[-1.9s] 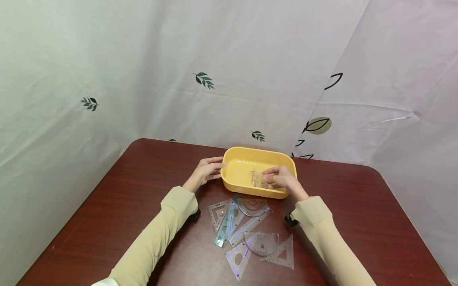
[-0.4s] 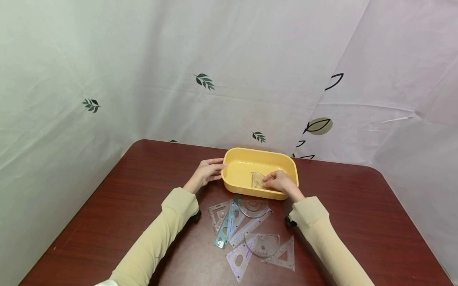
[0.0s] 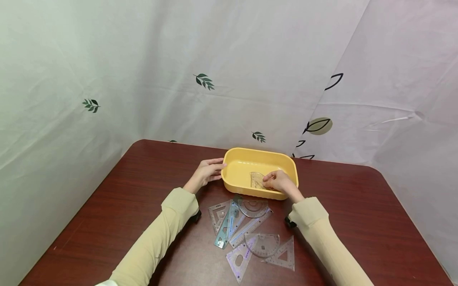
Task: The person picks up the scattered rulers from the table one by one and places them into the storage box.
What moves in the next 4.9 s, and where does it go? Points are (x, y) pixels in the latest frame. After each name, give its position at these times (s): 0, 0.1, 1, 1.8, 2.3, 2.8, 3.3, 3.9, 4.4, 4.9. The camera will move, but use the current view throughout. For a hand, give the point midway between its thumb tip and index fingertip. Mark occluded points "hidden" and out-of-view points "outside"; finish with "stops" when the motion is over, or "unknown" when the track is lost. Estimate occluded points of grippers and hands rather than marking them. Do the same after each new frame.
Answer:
right hand: (261, 185) (260, 185) (260, 181) (264, 175) (265, 180) (270, 188) (275, 199) (276, 219) (275, 233) (277, 246)

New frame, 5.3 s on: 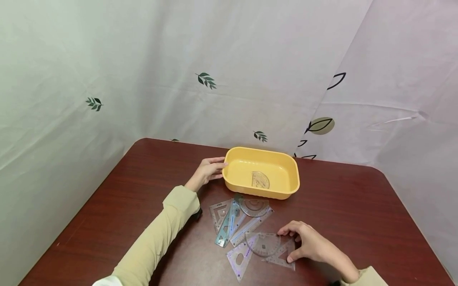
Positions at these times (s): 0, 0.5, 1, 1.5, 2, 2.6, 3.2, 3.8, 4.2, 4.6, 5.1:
clear plastic protractor: (263, 243) (264, 245) (265, 245) (264, 245) (264, 245) (264, 246) (263, 245) (264, 242) (266, 242) (266, 235) (268, 219)
right hand: (281, 251) (282, 256) (284, 257) (276, 250) (269, 248) (263, 249) (263, 250) (264, 244) (267, 242) (267, 234) (270, 218)

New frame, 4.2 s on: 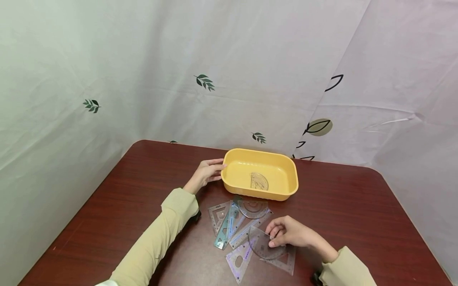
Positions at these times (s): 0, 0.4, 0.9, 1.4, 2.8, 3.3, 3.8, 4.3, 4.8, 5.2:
clear plastic protractor: (266, 244) (265, 237) (267, 220) (268, 208) (266, 176) (261, 176) (257, 177) (258, 179) stops
right hand: (266, 244) (267, 236) (269, 220) (270, 206) (269, 175) (264, 174) (259, 176) (259, 180) (261, 183) (262, 184)

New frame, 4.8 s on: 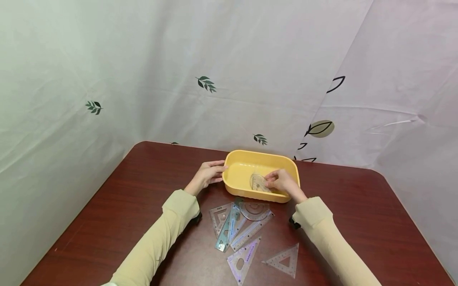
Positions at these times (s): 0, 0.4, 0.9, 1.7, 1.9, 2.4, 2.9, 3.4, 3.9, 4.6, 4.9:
right hand: (263, 184) (263, 186) (263, 185) (265, 175) (266, 175) (264, 179) (259, 187) (253, 201) (245, 211) (248, 214) (248, 216)

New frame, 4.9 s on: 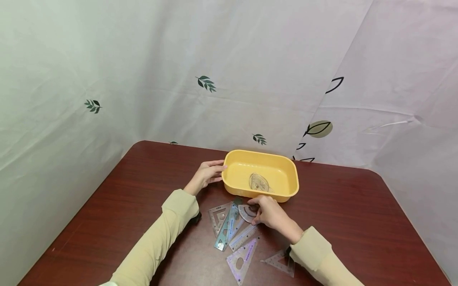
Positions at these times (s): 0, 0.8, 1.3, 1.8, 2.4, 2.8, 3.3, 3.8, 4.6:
clear protractor with cutout: (250, 213) (256, 223) (259, 219) (262, 209) (265, 190) (265, 181) (265, 180) (263, 183) (261, 183)
right hand: (247, 216) (251, 217) (253, 214) (256, 200) (263, 181) (263, 174) (264, 176) (263, 181) (263, 182)

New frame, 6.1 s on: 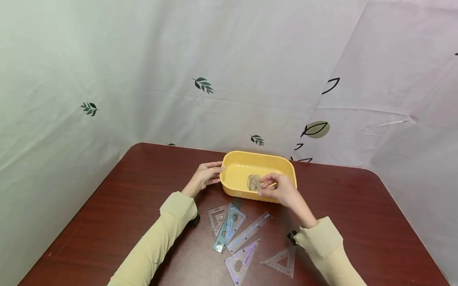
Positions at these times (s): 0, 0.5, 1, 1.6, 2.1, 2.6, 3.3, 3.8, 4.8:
clear set square with blue label: (235, 221) (235, 221) (235, 221) (235, 221) (234, 220) (234, 221) (235, 221) (236, 221) (241, 211)
right hand: (257, 190) (247, 200) (238, 212) (234, 217) (232, 221) (232, 222) (233, 221) (236, 217) (241, 202)

